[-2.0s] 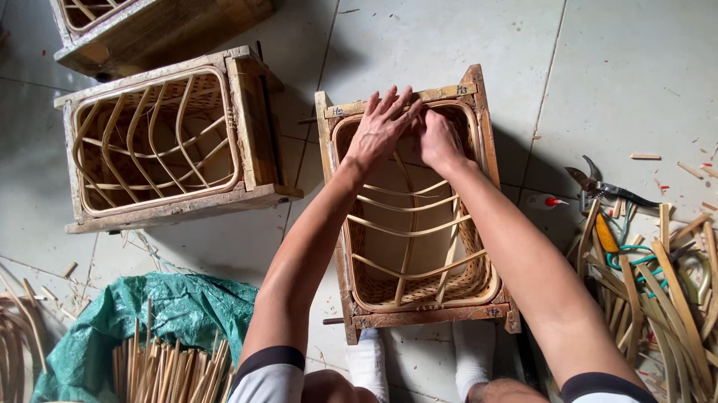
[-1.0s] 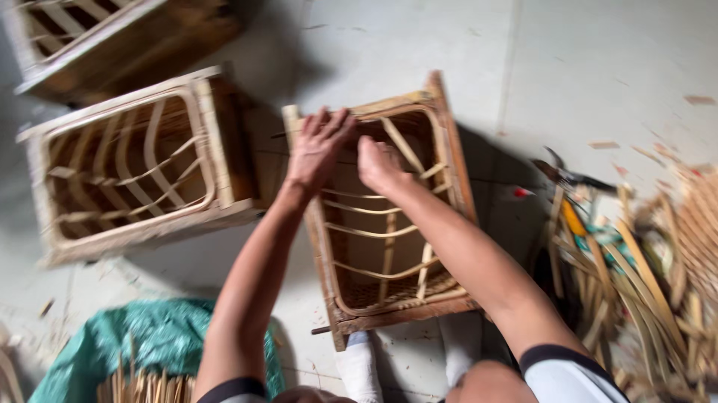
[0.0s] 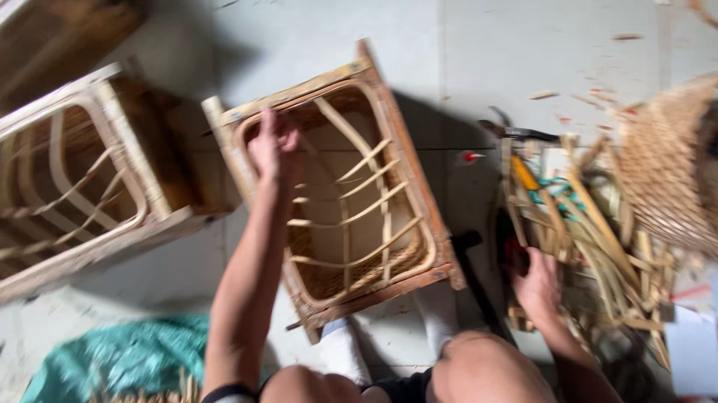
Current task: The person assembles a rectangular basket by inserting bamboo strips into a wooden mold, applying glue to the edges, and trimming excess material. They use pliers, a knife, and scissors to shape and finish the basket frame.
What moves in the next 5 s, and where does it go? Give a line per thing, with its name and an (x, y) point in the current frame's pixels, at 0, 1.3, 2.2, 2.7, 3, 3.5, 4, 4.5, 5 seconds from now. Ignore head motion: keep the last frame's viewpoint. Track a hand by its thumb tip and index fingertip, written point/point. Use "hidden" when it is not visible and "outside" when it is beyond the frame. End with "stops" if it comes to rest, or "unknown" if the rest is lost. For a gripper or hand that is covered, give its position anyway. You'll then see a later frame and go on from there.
red-handled pliers: (514, 255) (290, 150) (286, 144) (328, 141) (324, 134) (262, 156) (248, 168) (477, 212) (514, 247)
long curved bamboo strip: (342, 213) (346, 195) (344, 193) (336, 203) (337, 203) (319, 191) stops
left hand: (266, 110)/(275, 119) (280, 101)/(291, 112) (281, 101)/(286, 111) (285, 102)/(302, 110) (290, 102)/(305, 117) (251, 184)/(236, 163) (254, 209)/(246, 181) (276, 286)/(257, 261) (312, 315)/(329, 291)
right hand: (511, 274)/(529, 253) (321, 162)/(316, 161) (325, 151)/(339, 161) (369, 154)/(360, 155) (364, 145)/(359, 149) (320, 168)/(330, 167) (310, 167)/(321, 167) (492, 224)/(503, 234) (519, 259)/(535, 253)

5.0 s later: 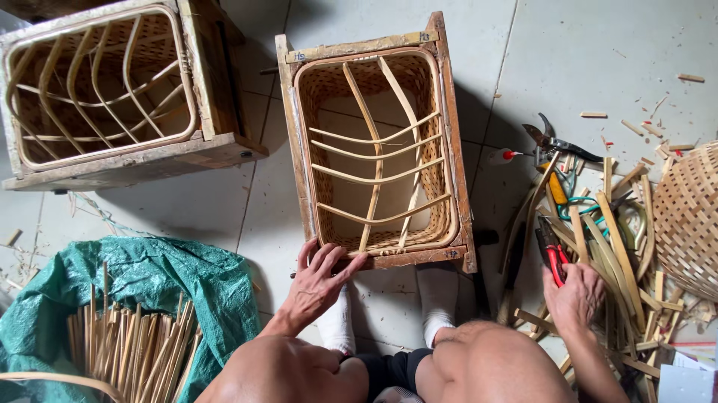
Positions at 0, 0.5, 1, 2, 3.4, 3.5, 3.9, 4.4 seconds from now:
dark hammer: (480, 274) (484, 274) (545, 262) (263, 53) (488, 233) (492, 230) (472, 185) (470, 125)
left hand: (338, 274)/(364, 252) (341, 276)/(365, 252) (349, 276)/(363, 253) (313, 225)/(304, 202) (345, 273)/(360, 250) (342, 269)/(364, 249) stops
right hand: (543, 271)/(562, 269) (480, 295)/(494, 280) (550, 289)/(565, 287) (303, 66)/(317, 75) (501, 253)/(498, 244) (503, 246)/(500, 237) (484, 202)/(482, 178) (480, 146)/(479, 131)

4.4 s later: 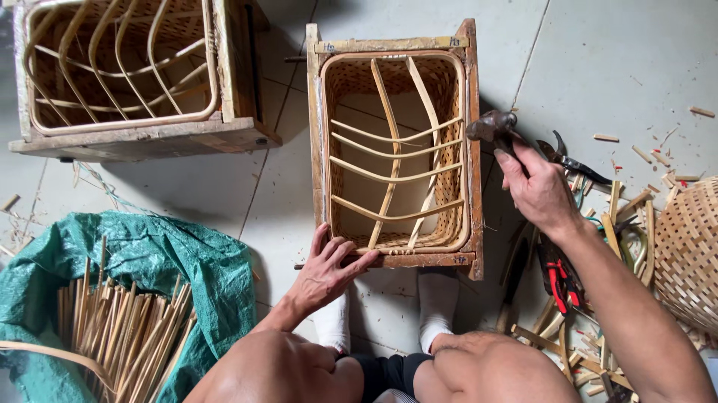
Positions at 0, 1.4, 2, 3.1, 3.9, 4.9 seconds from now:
dark hammer: (500, 137) (393, 275) (304, 252) (494, 226) (491, 248) (491, 248)
small glue bottle with red nozzle: (510, 171) (510, 171) (510, 171) (510, 171) (540, 149) (365, 51)
left hand: (351, 270)/(376, 249) (326, 243)/(316, 217) (287, 231)/(316, 220) (366, 273)/(358, 249) (307, 132)/(283, 108) (328, 100)/(300, 76)
right hand: (501, 158)/(500, 143) (433, 286)/(418, 256) (344, 250)/(329, 219) (484, 247)/(491, 231) (524, 151)/(539, 148) (387, 75)/(382, 45)

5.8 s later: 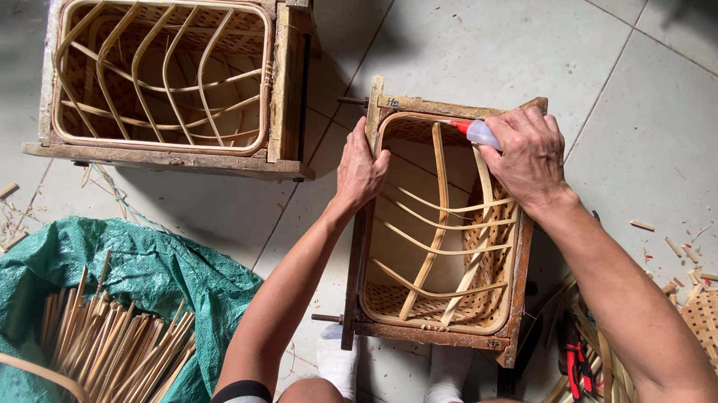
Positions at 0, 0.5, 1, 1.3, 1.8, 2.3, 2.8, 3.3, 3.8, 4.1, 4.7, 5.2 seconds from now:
small glue bottle with red nozzle: (479, 132) (501, 134) (544, 139) (543, 139) (555, 197) (544, 201) (539, 231) (529, 249) (528, 279) (525, 297) (521, 324) (517, 351)
right hand: (485, 142)/(488, 125) (505, 142)/(509, 128) (537, 149)/(548, 134) (536, 149)/(546, 138) (546, 202)/(540, 205) (544, 197)/(527, 207) (538, 229)/(525, 237) (529, 247)/(517, 255) (528, 273)/(515, 280) (525, 294)/(513, 301) (522, 320)/(510, 326) (517, 349)/(507, 353)

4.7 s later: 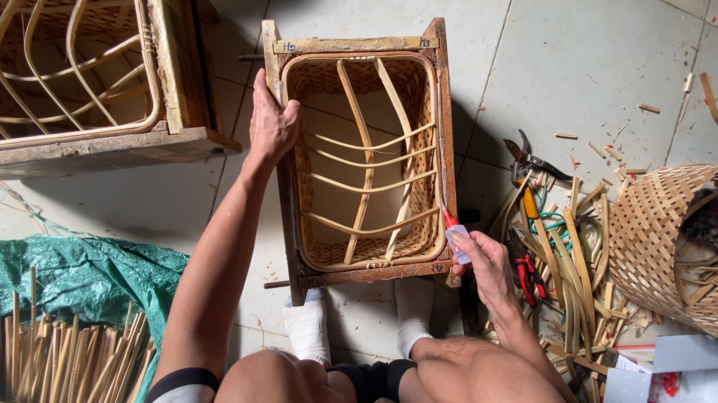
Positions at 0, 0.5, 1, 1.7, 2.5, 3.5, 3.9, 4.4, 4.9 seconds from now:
small glue bottle with red nozzle: (458, 241) (460, 268) (467, 292) (460, 274) (442, 278) (411, 280) (390, 279) (370, 282) (380, 257)
left hand: (292, 102)/(260, 66) (305, 94)/(258, 71) (283, 181)/(277, 161) (315, 271)/(285, 230) (316, 272)/(286, 231) (314, 272)/(286, 230) (310, 276)/(286, 232) (305, 275)/(286, 231) (305, 273)/(288, 232)
right hand: (461, 238)/(455, 248) (463, 268)/(457, 276) (461, 297)/(464, 289) (464, 286)/(465, 262) (447, 291)/(448, 266) (414, 289)/(412, 266) (397, 288)/(391, 265) (374, 292)/(370, 268) (383, 272)/(379, 242)

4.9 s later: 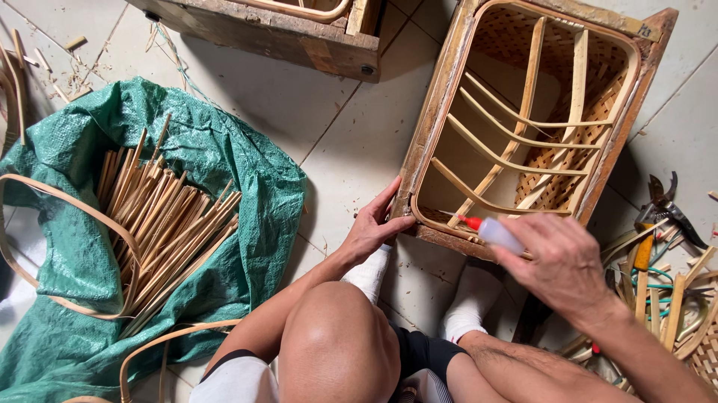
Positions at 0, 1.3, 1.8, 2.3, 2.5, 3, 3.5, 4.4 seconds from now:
small glue bottle with red nozzle: (497, 234) (436, 166) (459, 130) (460, 119) (476, 90) (482, 77) (491, 38) outside
right hand: (493, 250)/(502, 220) (452, 158)/(434, 148) (476, 122)/(462, 109) (478, 107)/(463, 99) (495, 71)/(480, 66) (501, 63)/(485, 55) (510, 22)/(496, 12) outside

